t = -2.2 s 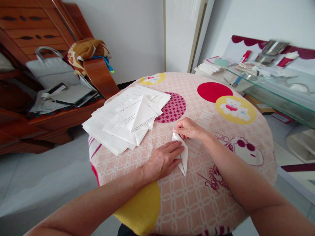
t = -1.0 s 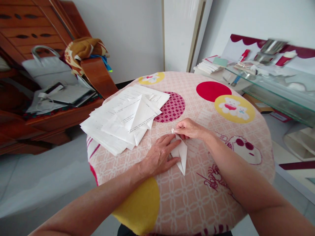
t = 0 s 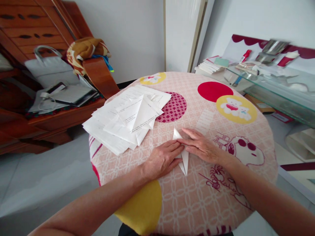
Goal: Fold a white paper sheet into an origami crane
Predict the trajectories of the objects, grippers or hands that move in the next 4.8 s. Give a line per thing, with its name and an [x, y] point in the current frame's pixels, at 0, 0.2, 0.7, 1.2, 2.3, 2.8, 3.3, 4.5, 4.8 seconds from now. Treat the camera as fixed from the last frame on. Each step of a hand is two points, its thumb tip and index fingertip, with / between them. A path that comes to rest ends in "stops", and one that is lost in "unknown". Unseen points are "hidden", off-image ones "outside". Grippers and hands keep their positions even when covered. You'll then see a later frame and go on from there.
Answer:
right hand: [186, 148]/[177, 140] [185, 149]/[177, 139] [185, 147]/[178, 137] [187, 145]/[178, 137] [182, 138]/[176, 130] [186, 139]/[176, 137] [184, 137]/[176, 130] [195, 159]/[186, 152] [195, 168]/[185, 163]

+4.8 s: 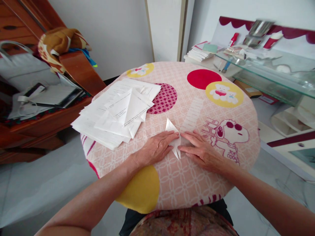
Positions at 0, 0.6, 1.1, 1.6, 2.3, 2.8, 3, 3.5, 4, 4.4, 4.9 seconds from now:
small folded white origami paper: [175, 140] [175, 139] [174, 137] [175, 132] [178, 128] [179, 131] stops
left hand: [172, 147]/[179, 137] [176, 153]/[178, 135] [169, 145]/[174, 139] [171, 141]/[175, 137] [176, 137]/[178, 137] [173, 142]/[181, 140] [171, 143]/[179, 141] [175, 140]/[179, 137] [178, 137]/[178, 138] [176, 135]/[177, 137] [176, 134]/[176, 137]
right hand: [188, 153]/[179, 150] [190, 164]/[183, 164] [175, 155]/[173, 144] [185, 145]/[177, 142] [185, 135]/[181, 135] [186, 141]/[182, 142] [186, 142]/[182, 143] [183, 140]/[181, 140] [183, 138]/[182, 141] [184, 136]/[183, 141] [185, 134]/[185, 141]

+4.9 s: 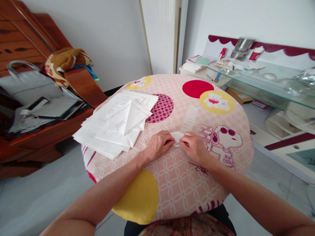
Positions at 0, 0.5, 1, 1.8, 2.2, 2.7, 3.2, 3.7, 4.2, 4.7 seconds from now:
left hand: [174, 141]/[174, 144] [172, 139]/[169, 142] [172, 139]/[169, 142] [173, 138]/[169, 141] [173, 138]/[169, 140] [173, 146]/[175, 145] [167, 145]/[172, 145] [171, 144]/[173, 144] [178, 153]/[179, 143] [170, 146]/[177, 142]
right hand: [182, 141]/[182, 148] [183, 140]/[183, 145] [182, 140]/[183, 145] [183, 140]/[183, 146] [183, 141]/[183, 145] [184, 141]/[181, 143] [193, 136]/[188, 137] [180, 136]/[180, 137] [184, 141]/[183, 128] [183, 141]/[188, 127]

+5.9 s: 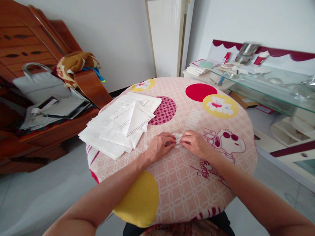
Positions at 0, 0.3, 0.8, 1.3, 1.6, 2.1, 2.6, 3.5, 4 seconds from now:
right hand: [181, 142]/[181, 148] [182, 140]/[181, 146] [181, 139]/[184, 145] [181, 140]/[184, 144] [182, 140]/[183, 144] [182, 140]/[183, 144] [182, 141]/[183, 145] [191, 140]/[190, 143] [184, 145]/[180, 150]

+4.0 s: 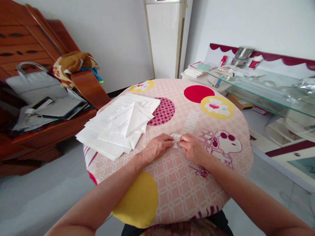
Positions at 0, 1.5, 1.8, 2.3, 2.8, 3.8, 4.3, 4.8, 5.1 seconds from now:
left hand: [171, 145]/[174, 147] [171, 137]/[170, 141] [172, 139]/[170, 141] [169, 138]/[173, 137] [172, 144]/[175, 145] [171, 142]/[171, 145] [170, 142]/[169, 145] [172, 143]/[175, 145] [173, 143]/[175, 145]
right hand: [182, 145]/[179, 150] [181, 135]/[180, 138] [181, 135]/[180, 136] [182, 136]/[182, 139] [179, 146]/[178, 150] [180, 141]/[180, 146] stops

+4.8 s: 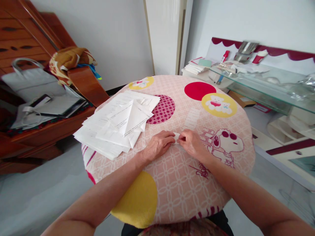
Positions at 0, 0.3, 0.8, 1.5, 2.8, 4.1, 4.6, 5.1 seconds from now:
small folded white origami paper: [177, 138] [176, 137] [178, 137] [175, 138] [174, 136] [171, 129] [177, 141] [175, 143]
left hand: [172, 142]/[175, 144] [173, 142]/[175, 144] [172, 142]/[175, 144] [167, 143]/[173, 141] [176, 133]/[173, 132] [167, 130]/[161, 119] [166, 140]/[165, 123] [168, 143]/[176, 143]
right hand: [180, 140]/[179, 143] [179, 141]/[179, 143] [183, 138]/[182, 141] [178, 142]/[179, 142] [178, 138]/[184, 145] [174, 129]/[176, 131] [179, 138]/[178, 139] [179, 137]/[177, 141]

